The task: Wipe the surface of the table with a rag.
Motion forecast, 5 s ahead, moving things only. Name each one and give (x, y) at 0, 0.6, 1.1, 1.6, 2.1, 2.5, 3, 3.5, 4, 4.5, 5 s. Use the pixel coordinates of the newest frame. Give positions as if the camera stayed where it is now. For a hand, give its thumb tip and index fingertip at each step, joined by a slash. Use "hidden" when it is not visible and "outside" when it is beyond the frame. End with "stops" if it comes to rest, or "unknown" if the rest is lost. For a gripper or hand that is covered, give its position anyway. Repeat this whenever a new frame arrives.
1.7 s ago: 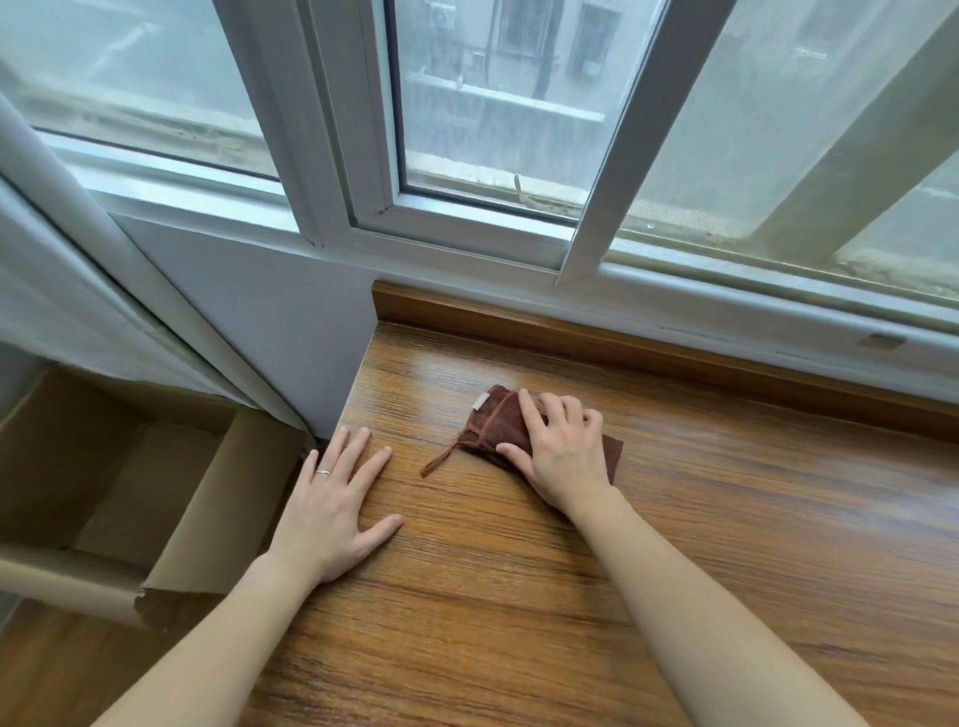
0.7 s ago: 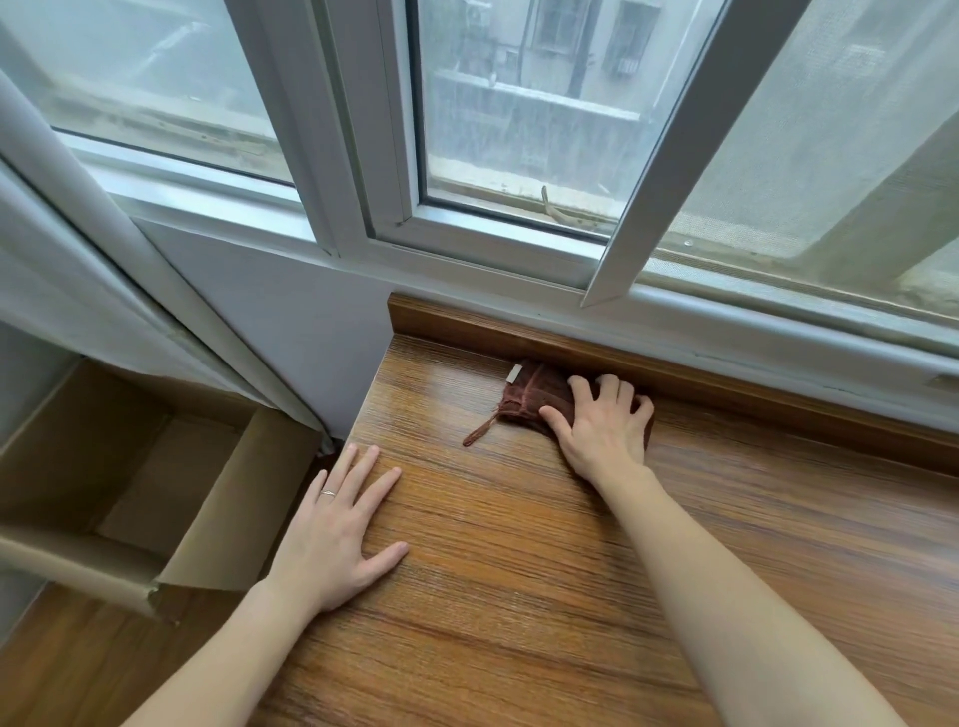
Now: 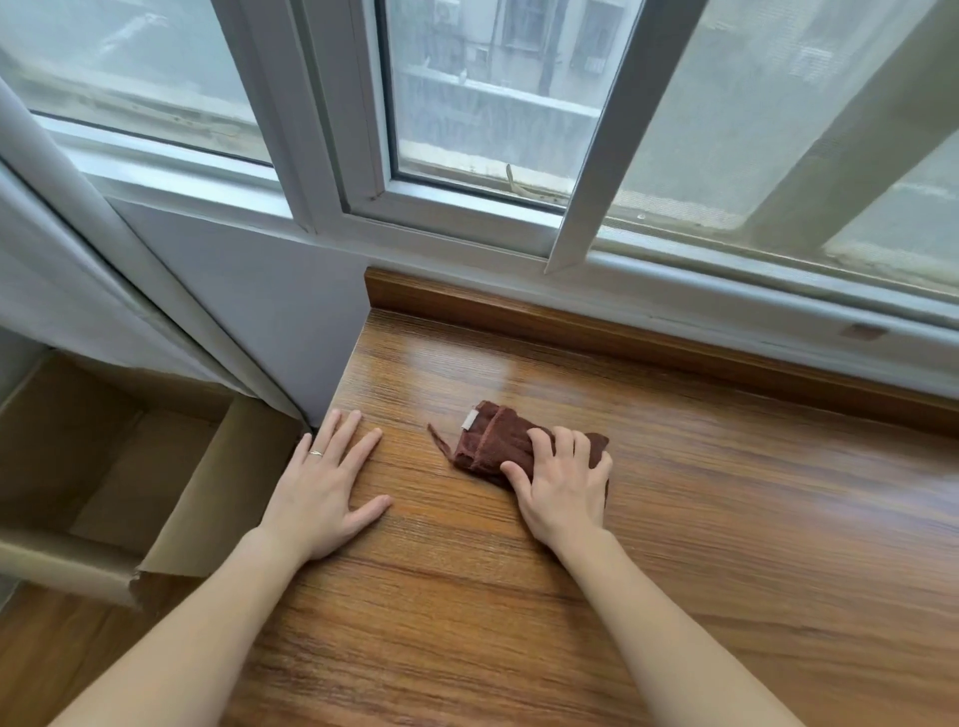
reddish-brown folded rag: (526, 448) (506, 649) (513, 601) (549, 408) (552, 381) (540, 483) (542, 600) (546, 700) (548, 649) (586, 450) (593, 392)
left hand: (390, 493)/(375, 427) (396, 494)/(375, 429) (422, 469)/(402, 411) (423, 468)/(401, 412) (424, 470)/(389, 404) (428, 485)/(404, 421) (432, 577)/(404, 502) (432, 588)/(406, 513) (435, 556)/(417, 479) (433, 538)/(418, 469) (433, 538)/(418, 466)
right hand: (508, 460)/(535, 447) (490, 681)/(523, 626) (499, 614)/(525, 572) (537, 407)/(557, 392) (542, 384)/(566, 375) (530, 491)/(555, 478) (527, 617)/(555, 589) (531, 720)/(560, 681) (535, 652)/(562, 625) (576, 448)/(595, 433) (587, 386)/(608, 381)

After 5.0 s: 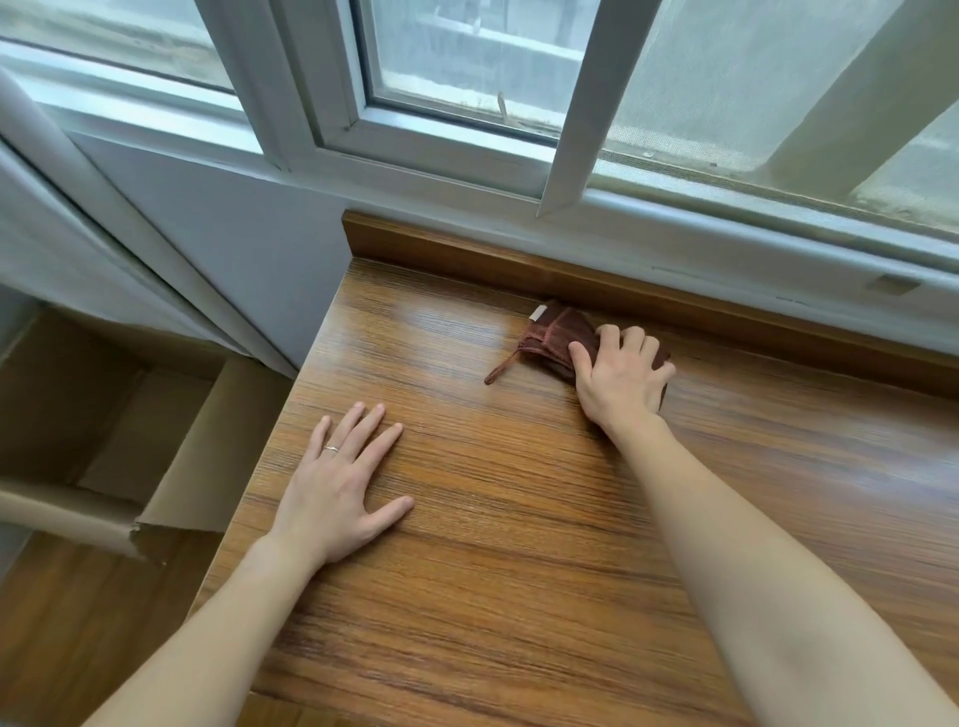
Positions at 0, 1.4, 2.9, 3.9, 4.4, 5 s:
reddish-brown folded rag: (587, 349) (555, 619) (613, 357) (431, 313) (438, 309) (630, 352)
left hand: (410, 496)/(396, 423) (409, 502)/(395, 424) (412, 455)/(374, 386) (385, 447)/(341, 376) (387, 448)/(344, 376) (388, 454)/(354, 377)
right hand: (581, 342)/(604, 338) (545, 630)/(573, 607) (605, 349)/(625, 348) (414, 304)/(444, 305) (425, 301)/(455, 299) (620, 349)/(649, 352)

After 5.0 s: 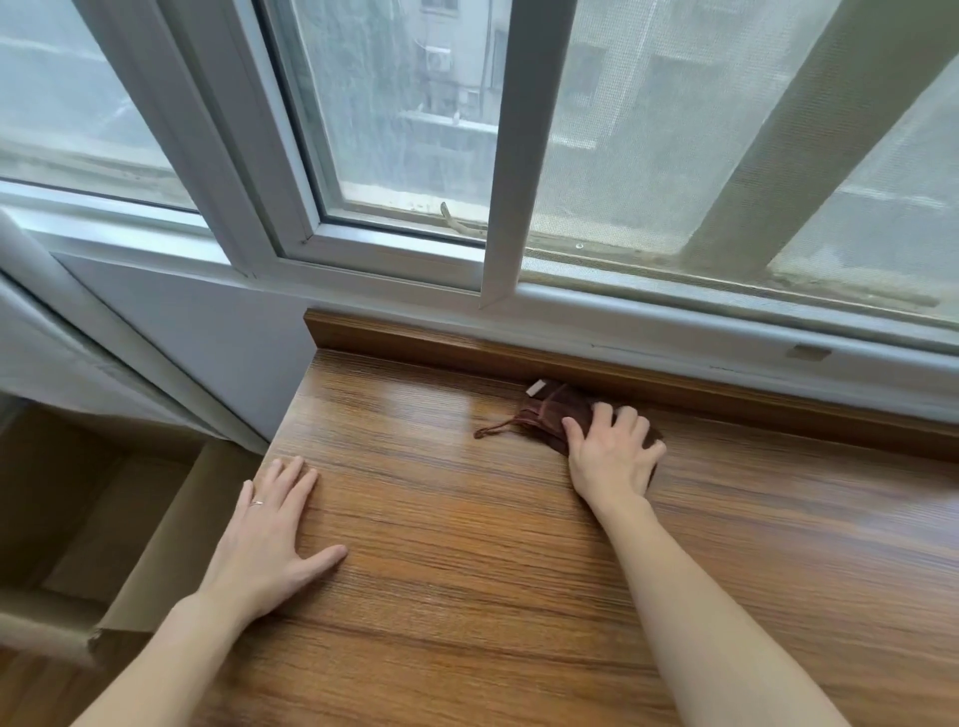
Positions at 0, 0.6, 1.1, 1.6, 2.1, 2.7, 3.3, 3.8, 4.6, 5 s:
reddish-brown folded rag: (583, 424) (492, 443) (333, 469) (445, 465) (536, 486) (349, 500) (399, 516) (543, 542) (300, 577) (339, 584)
left hand: (342, 547)/(313, 467) (315, 571)/(281, 481) (300, 586)/(265, 490) (299, 588)/(267, 490) (300, 593)/(267, 491) (269, 623)/(233, 517) (258, 634)/(232, 524) (257, 638)/(235, 528) (230, 673)/(214, 550) (226, 685)/(215, 555)
right hand: (572, 423)/(601, 423) (475, 438)/(506, 442) (309, 469)/(351, 456) (421, 465)/(470, 449) (513, 484)/(565, 482) (320, 498)/(380, 483) (373, 519)/(432, 502) (522, 541)/(574, 545) (265, 584)/(332, 568) (309, 589)/(375, 575)

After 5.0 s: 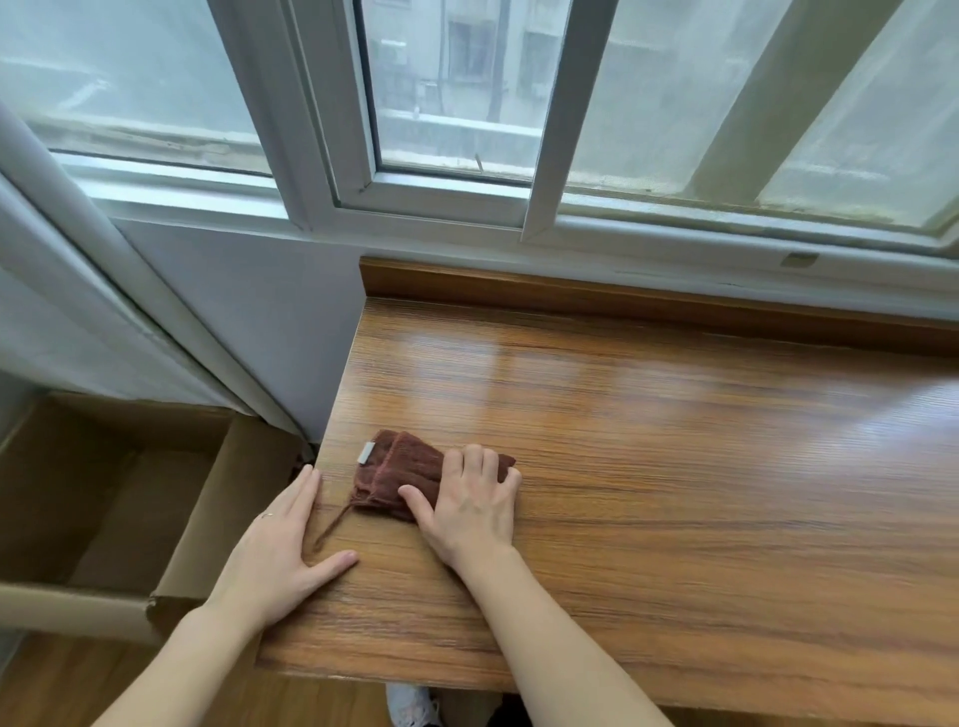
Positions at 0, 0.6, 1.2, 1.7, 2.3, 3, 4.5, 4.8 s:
reddish-brown folded rag: (430, 480) (589, 481) (461, 492) (370, 514) (555, 514) (487, 550) (610, 622) (614, 632)
left hand: (357, 554)/(318, 464) (355, 551)/(316, 464) (337, 589)/(300, 485) (336, 600)/(295, 490) (349, 595)/(315, 487) (332, 641)/(299, 521) (492, 607)/(458, 506) (555, 599)/(508, 505)
right hand: (408, 482)/(456, 473) (572, 481)/(617, 481) (440, 495)/(484, 493) (347, 523)/(399, 502) (539, 520)/(576, 513) (466, 558)/(509, 547) (594, 633)/(629, 610) (601, 647)/(634, 619)

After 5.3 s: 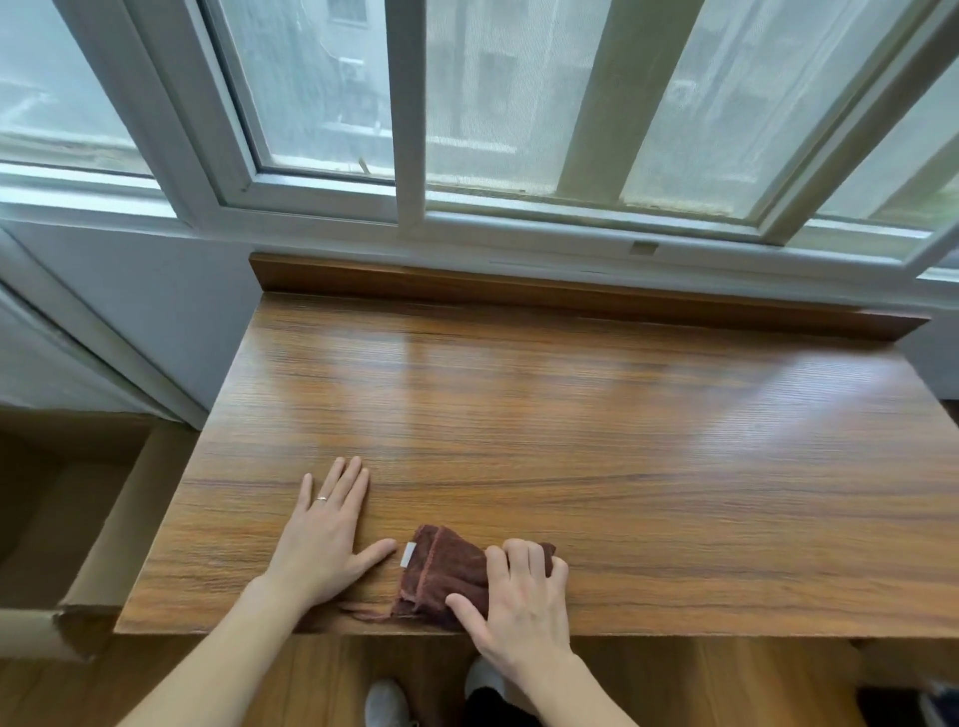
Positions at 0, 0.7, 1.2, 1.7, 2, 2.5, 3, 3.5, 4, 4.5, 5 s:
reddish-brown folded rag: (474, 577) (507, 496) (515, 379) (523, 327) (522, 332) (524, 410) (529, 535) (528, 572) (552, 462) (567, 375) (573, 337)
left hand: (394, 539)/(361, 475) (425, 475)/(391, 422) (437, 459)/(397, 417) (436, 467)/(399, 416) (436, 465)/(399, 415) (444, 467)/(416, 416) (460, 507)/(441, 442) (462, 496)/(446, 440) (480, 458)/(459, 414) (488, 438)/(465, 395) (489, 431)/(466, 388)
right hand: (454, 586)/(493, 565) (490, 502)/(524, 487) (500, 378)/(528, 376) (513, 320)/(536, 313) (511, 331)/(536, 333) (514, 416)/(542, 415) (516, 545)/(549, 536) (515, 577)/(549, 560) (541, 461)/(569, 457) (557, 371)/(580, 374) (564, 330)/(586, 322)

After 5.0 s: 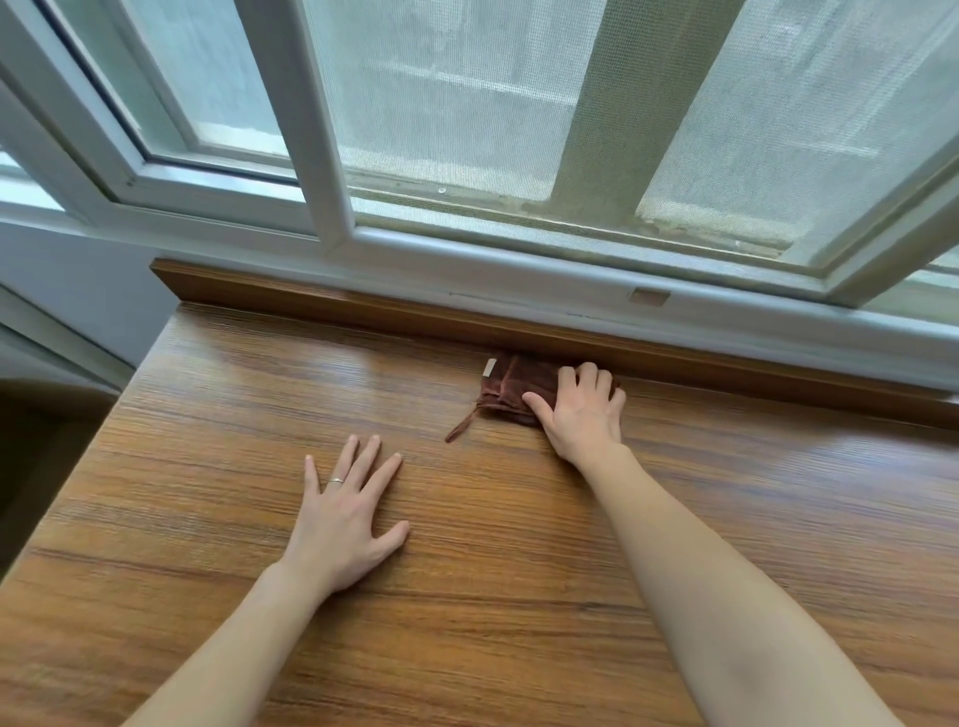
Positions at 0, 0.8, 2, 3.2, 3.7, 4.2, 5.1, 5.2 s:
reddish-brown folded rag: (545, 394) (539, 460) outside (606, 452) (603, 406) (601, 470) outside outside
left hand: (406, 522)/(394, 453) (410, 528)/(400, 460) (394, 610)/(387, 521) (430, 586)/(405, 502) (430, 590)/(407, 502) (430, 587)/(402, 503) (437, 595)/(415, 504) (440, 596)/(429, 509)
right hand: (532, 388)/(568, 374) (525, 464)/(558, 461) outside/(534, 726) (595, 452)/(622, 443) (592, 406)/(622, 393) (590, 475)/(620, 470) outside outside

